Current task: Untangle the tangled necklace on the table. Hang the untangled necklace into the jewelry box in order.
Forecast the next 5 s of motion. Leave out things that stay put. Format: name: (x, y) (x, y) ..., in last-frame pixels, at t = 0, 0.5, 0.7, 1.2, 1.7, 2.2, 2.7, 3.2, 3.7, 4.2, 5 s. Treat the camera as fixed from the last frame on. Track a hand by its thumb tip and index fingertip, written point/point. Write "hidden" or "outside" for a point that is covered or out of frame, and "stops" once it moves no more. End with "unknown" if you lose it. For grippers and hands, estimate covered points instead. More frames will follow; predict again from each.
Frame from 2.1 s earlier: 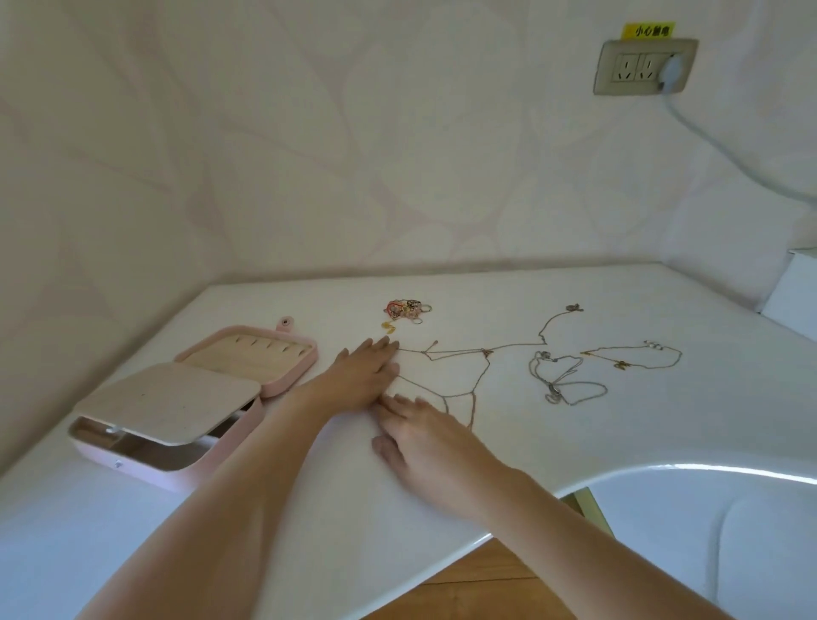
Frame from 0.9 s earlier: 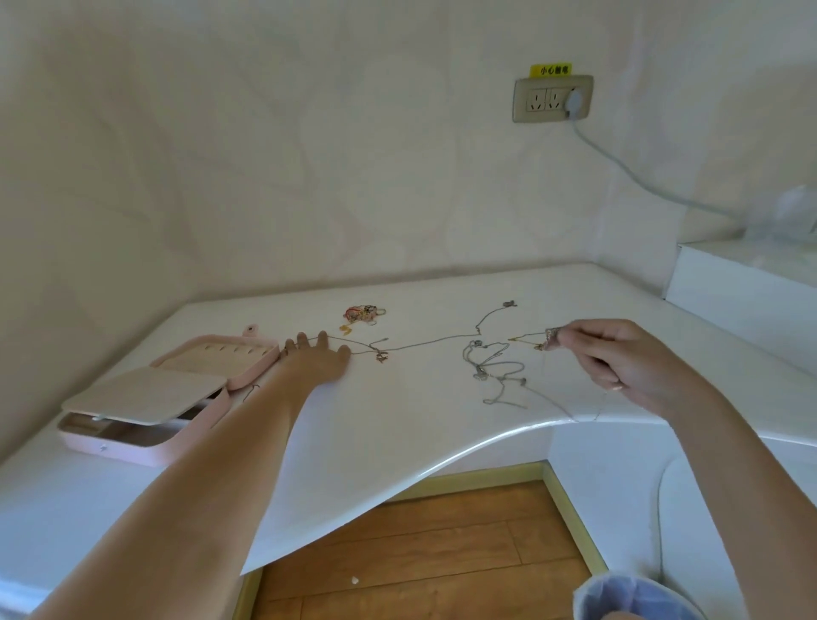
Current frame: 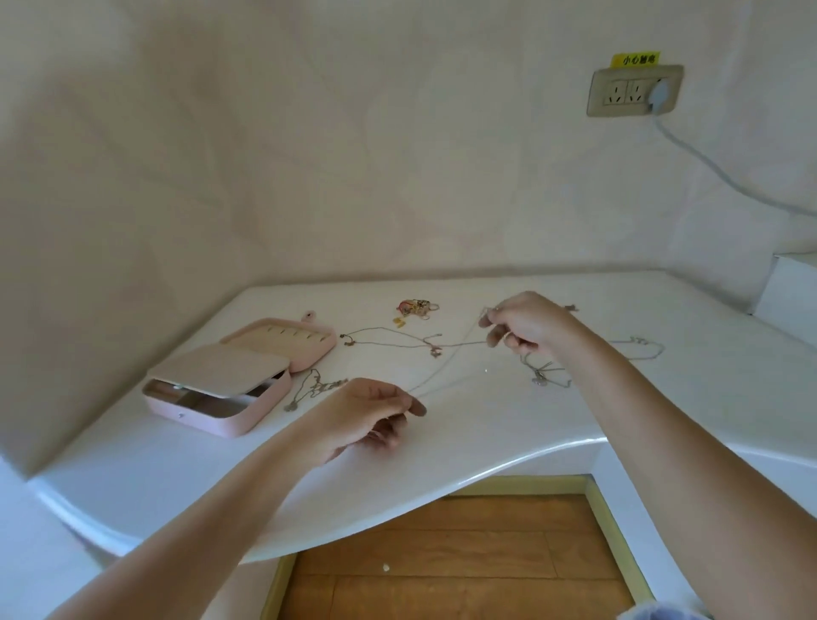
pink jewelry box: (236, 373) (236, 373) (236, 373) (236, 373) (236, 373) (236, 373) (236, 373) (236, 373) (246, 375) (255, 374) (279, 385)
silver necklace with square pendant: (447, 366) (416, 400) stops
thin necklace with heart pendant: (313, 387) (313, 387) (306, 382) (358, 376) (336, 395) (334, 373) (391, 322) (408, 326) (362, 343) (338, 347) (263, 278)
left hand: (407, 402)/(424, 417) (334, 421)/(311, 384) (325, 423)/(312, 385) (312, 419)/(320, 401) (323, 405)/(313, 411) (298, 322)/(294, 345) (363, 338)/(354, 358) (379, 380)/(363, 367) (267, 343)/(267, 329) (228, 348)/(205, 337) (239, 340)/(228, 352)
right hand: (493, 318)/(485, 329) (391, 362)/(361, 355) (368, 387)/(328, 377) (424, 353)/(412, 348) (347, 407)/(344, 389) (354, 336)/(363, 352) (461, 265)/(443, 267) (442, 258)/(431, 264) (357, 250)/(346, 263) (319, 259)/(316, 273) (226, 160)/(222, 175)

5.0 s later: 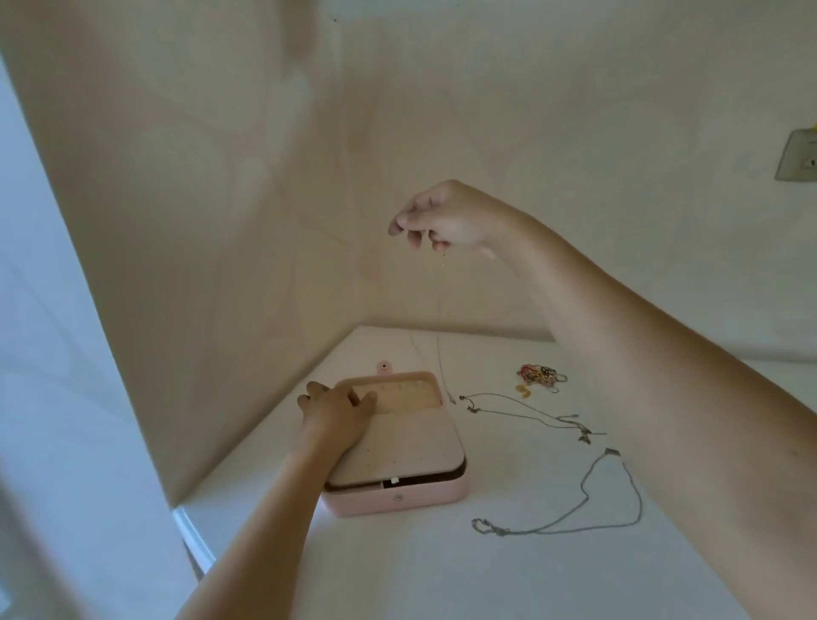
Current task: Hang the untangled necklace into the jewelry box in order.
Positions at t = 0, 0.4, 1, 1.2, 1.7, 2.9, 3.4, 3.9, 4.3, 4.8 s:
pink jewelry box: (398, 445) (390, 434) (394, 411) (394, 410) (397, 414) stops
thin necklace with heart pendant: (429, 345) (368, 309) (383, 336) (381, 352) (369, 327) (370, 367) (372, 356) (370, 361) (365, 358) (360, 358)
left hand: (366, 390)/(351, 398) (358, 385)/(354, 395) (367, 372)/(361, 379) (369, 373)/(363, 381) (375, 375)/(365, 389) stops
right hand: (400, 219)/(393, 233) (359, 210)/(352, 222) (358, 266)/(356, 277) (351, 289)/(347, 300) (341, 252)/(335, 261) (349, 327)/(342, 339) (342, 323)/(335, 321) (351, 332)/(350, 336) (351, 336)/(350, 338) (361, 341)/(346, 346)

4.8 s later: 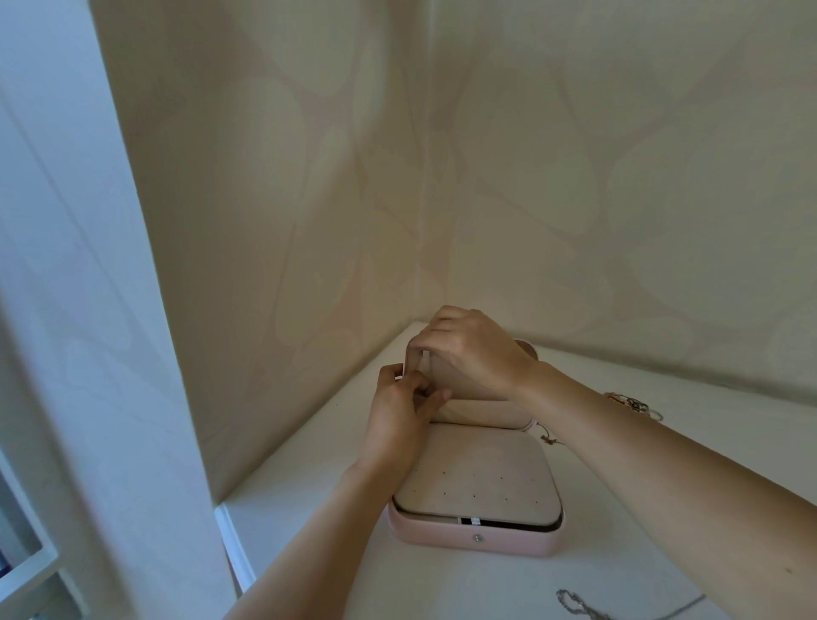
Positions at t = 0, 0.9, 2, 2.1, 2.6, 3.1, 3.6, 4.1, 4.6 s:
silver necklace with square pendant: (613, 610) (613, 610) (613, 610) (613, 610) outside outside outside outside outside
thin necklace with heart pendant: (426, 364) (430, 367) (444, 383) stops
left hand: (446, 389)/(433, 399) (445, 391)/(433, 403) (445, 403)/(435, 405) (446, 404)/(436, 406) (449, 404)/(438, 404) (451, 406)/(439, 405) (454, 407)/(441, 406) stops
right hand: (431, 347)/(415, 351) (429, 342)/(429, 330) (580, 583)/(587, 570) (603, 553)/(611, 547) (685, 567)/(680, 549) (719, 519)/(712, 516) outside/(662, 536) outside/(639, 530) (681, 556)/(688, 569)

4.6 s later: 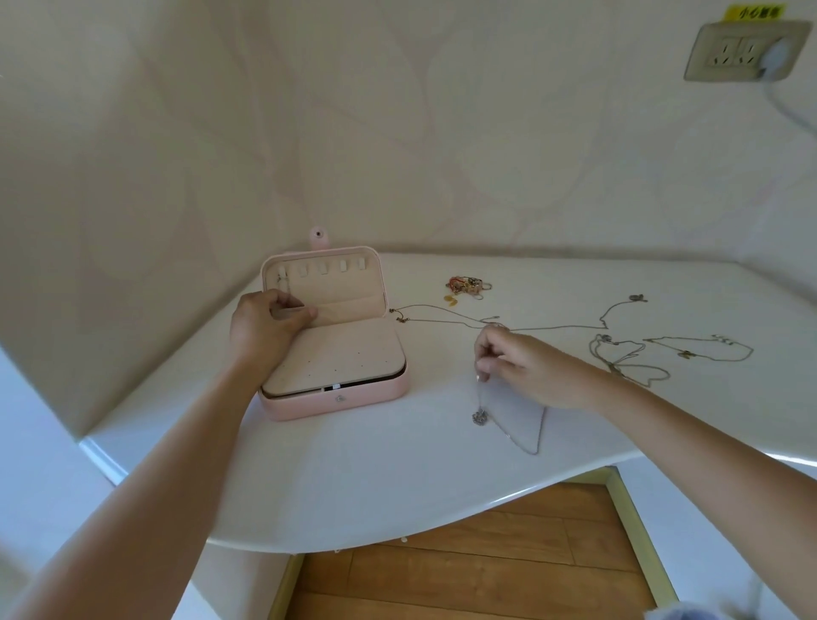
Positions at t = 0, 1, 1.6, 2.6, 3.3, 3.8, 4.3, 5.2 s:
pink jewelry box: (332, 335) (345, 361) (345, 361) (345, 354) (355, 342) (356, 339) (360, 338) (365, 336)
silver necklace with square pendant: (511, 412) (461, 283) (373, 291) (374, 234) (313, 216) (315, 222) (326, 241) (342, 286)
left hand: (313, 308)/(301, 310) (388, 243)/(388, 264) (365, 245)/(371, 258) (308, 308)/(298, 335) (301, 293)/(301, 320) (302, 290)/(301, 318) (304, 292)/(305, 318) (317, 284)/(309, 314)
right hand: (478, 363)/(481, 369) (489, 257)/(472, 259) (373, 267)/(362, 279) (309, 132)/(315, 156) (271, 105)/(267, 125) (257, 119)/(257, 130) (291, 164)/(288, 165) (321, 254)/(317, 262)

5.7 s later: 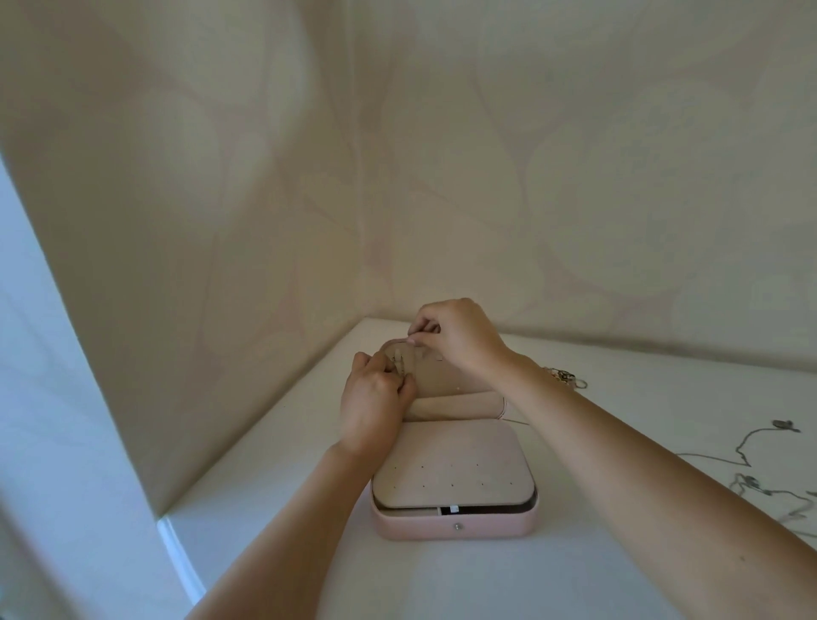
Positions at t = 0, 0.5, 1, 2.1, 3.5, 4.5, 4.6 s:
pink jewelry box: (452, 444) (453, 443) (453, 441) (441, 444) (413, 458) stops
silver necklace with square pendant: (434, 371) (426, 372) (421, 373) (406, 378) stops
gold necklace with small charms: (516, 421) (516, 421) (516, 421) (516, 421) (578, 537) (542, 498) (545, 501)
left hand: (401, 374)/(390, 404) (400, 374)/(392, 400) (400, 376)/(391, 404) (393, 376)/(382, 403) (425, 387)/(423, 390) (444, 408)/(441, 412) (443, 406)/(441, 410)
right hand: (409, 339)/(410, 340) (398, 342)/(398, 340) (414, 340)/(411, 340) (458, 335)/(447, 336) (523, 596)/(486, 562) (551, 418)/(563, 419) (556, 424)/(580, 427)

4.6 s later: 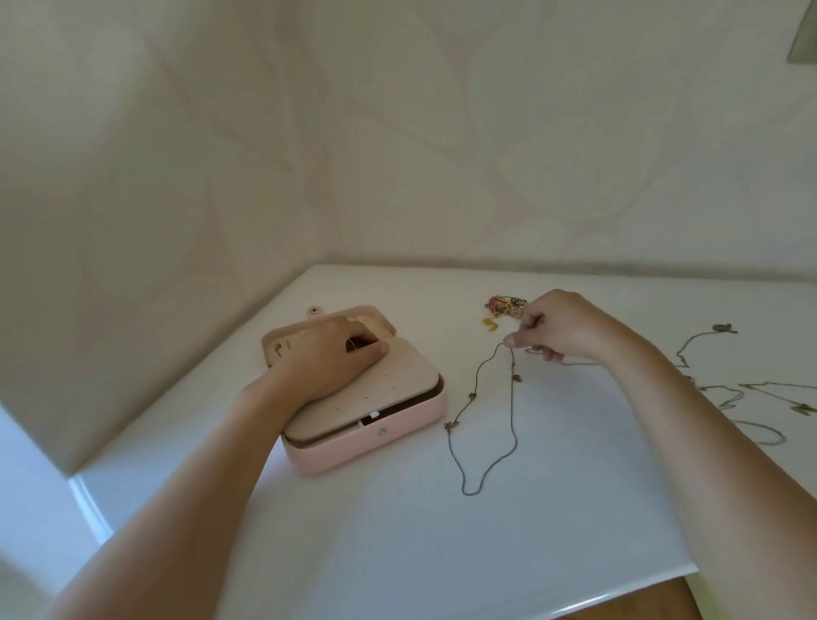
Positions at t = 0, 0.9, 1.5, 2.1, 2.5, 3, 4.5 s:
pink jewelry box: (357, 390) (367, 393) (370, 389) (384, 394) (384, 393) (421, 402) (429, 393)
gold necklace with small charms: (485, 415) (480, 390) (424, 327) (444, 307) (479, 263) (503, 242) (410, 303)
left hand: (383, 336)/(383, 341) (386, 323)/(394, 309) (358, 263)/(365, 290) (365, 329)/(350, 323) (364, 327)/(339, 359) (434, 349)/(409, 356) (429, 338)/(401, 349)
right hand: (503, 345)/(526, 346) (478, 317)/(476, 308) (411, 266)/(401, 272) (416, 196)/(403, 211) (470, 139)/(460, 148) (492, 76)/(478, 80) (405, 272)/(400, 267)

